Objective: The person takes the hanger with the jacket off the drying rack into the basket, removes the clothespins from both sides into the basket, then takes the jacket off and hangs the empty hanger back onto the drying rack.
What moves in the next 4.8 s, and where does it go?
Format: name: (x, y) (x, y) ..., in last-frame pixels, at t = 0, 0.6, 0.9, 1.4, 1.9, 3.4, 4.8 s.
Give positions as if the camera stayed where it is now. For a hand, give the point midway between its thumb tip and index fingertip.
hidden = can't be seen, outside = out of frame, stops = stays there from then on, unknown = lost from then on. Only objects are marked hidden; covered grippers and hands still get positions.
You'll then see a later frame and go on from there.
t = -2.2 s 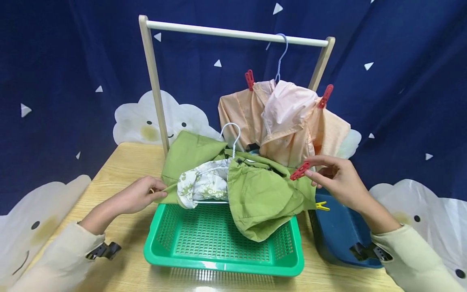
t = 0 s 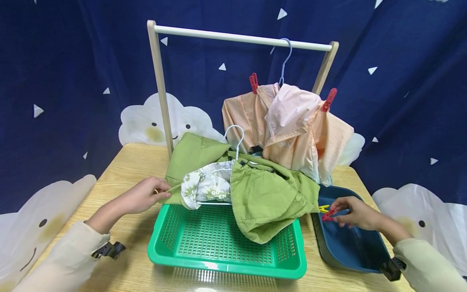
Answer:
red clothespin: (329, 216) (329, 223) stops
green jacket with patterned lining: (241, 185) (240, 186) (241, 184) (243, 180) (244, 176) (238, 157) (246, 156)
white wire hanger: (236, 165) (235, 166) (236, 164) (239, 160) (243, 153) (243, 139) (246, 140)
left hand: (169, 198) (169, 197) (174, 191) (178, 177) (181, 165) (176, 148) (173, 144)
right hand: (333, 215) (335, 224) (335, 226) (338, 216) (324, 197) (288, 143) (312, 162)

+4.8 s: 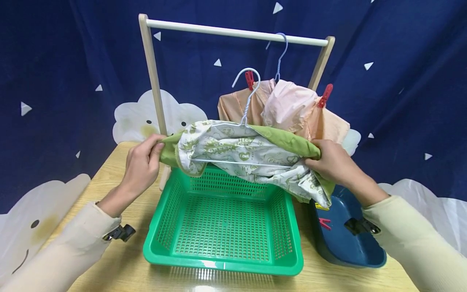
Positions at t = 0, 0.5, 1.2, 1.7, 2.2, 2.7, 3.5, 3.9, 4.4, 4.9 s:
green jacket with patterned lining: (242, 154) (244, 158) (241, 158) (240, 155) (241, 158) (240, 156) (236, 177) (239, 186) stops
white wire hanger: (242, 138) (238, 143) (242, 141) (237, 139) (236, 141) (236, 139) (239, 133) (246, 158) stops
left hand: (167, 142) (163, 141) (165, 141) (159, 139) (159, 141) (160, 138) (169, 142) (180, 154) (182, 158) (180, 159)
right hand: (308, 159) (312, 173) (299, 169) (308, 171) (304, 166) unknown

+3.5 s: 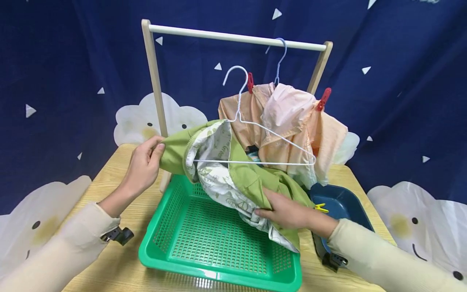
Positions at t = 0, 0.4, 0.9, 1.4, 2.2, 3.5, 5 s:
green jacket with patterned lining: (235, 178) (238, 188) (238, 187) (238, 187) (238, 189) (238, 191) (241, 196)
white wire hanger: (238, 135) (245, 160) (245, 163) (243, 161) (240, 163) (240, 168) (279, 135)
left hand: (169, 144) (180, 155) (182, 159) (180, 160) (177, 164) (203, 172) (198, 167)
right hand: (254, 198) (247, 234) (252, 232) (251, 221) (272, 171) (276, 181) (307, 163)

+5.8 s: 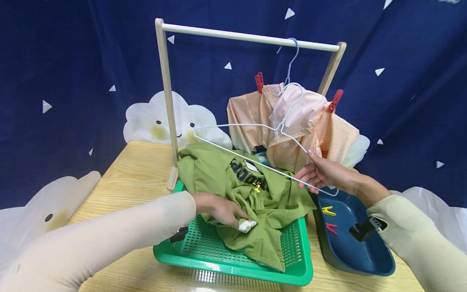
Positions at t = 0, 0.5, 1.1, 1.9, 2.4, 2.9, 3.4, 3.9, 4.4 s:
white wire hanger: (275, 141) (268, 141) (260, 138) (254, 133) (251, 112) (240, 89) (230, 83) (221, 93) (222, 91)
left hand: (247, 223) (250, 229) (250, 231) (249, 216) (244, 205) (240, 204) (237, 205) (236, 201) (228, 167)
right hand: (303, 166) (297, 164) (290, 159) (286, 154) (282, 134) (271, 114) (259, 106) (249, 113) (262, 128)

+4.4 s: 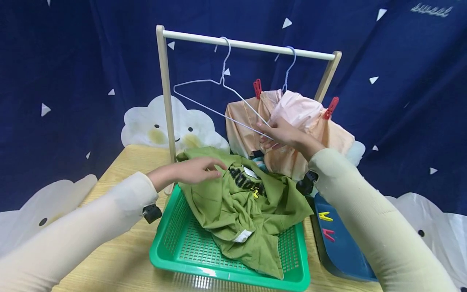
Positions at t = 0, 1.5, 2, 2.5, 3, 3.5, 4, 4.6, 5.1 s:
green jacket with patterned lining: (245, 204) (245, 203) (243, 201) (240, 195) (237, 189) (237, 200) (236, 205) stops
left hand: (226, 172) (196, 160) (195, 156) (193, 142) (196, 135) (215, 166) (224, 217) (223, 235) (227, 215)
right hand: (260, 132) (274, 181) (275, 178) (277, 166) (280, 157) (269, 183) (255, 221) (251, 230) (258, 205)

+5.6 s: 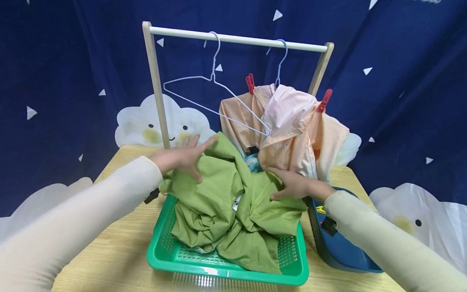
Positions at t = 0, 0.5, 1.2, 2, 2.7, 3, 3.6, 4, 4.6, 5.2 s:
green jacket with patterned lining: (233, 206) (236, 207) (237, 199) (234, 222) (233, 224) (232, 223) (233, 224) (233, 223) (233, 219) (233, 218)
left hand: (213, 158) (207, 168) (215, 147) (226, 226) (216, 227) (216, 228) (217, 229) (219, 226) (222, 218) (220, 215)
right hand: (268, 180) (274, 177) (275, 163) (246, 228) (241, 231) (243, 231) (243, 230) (243, 227) (245, 219) (249, 213)

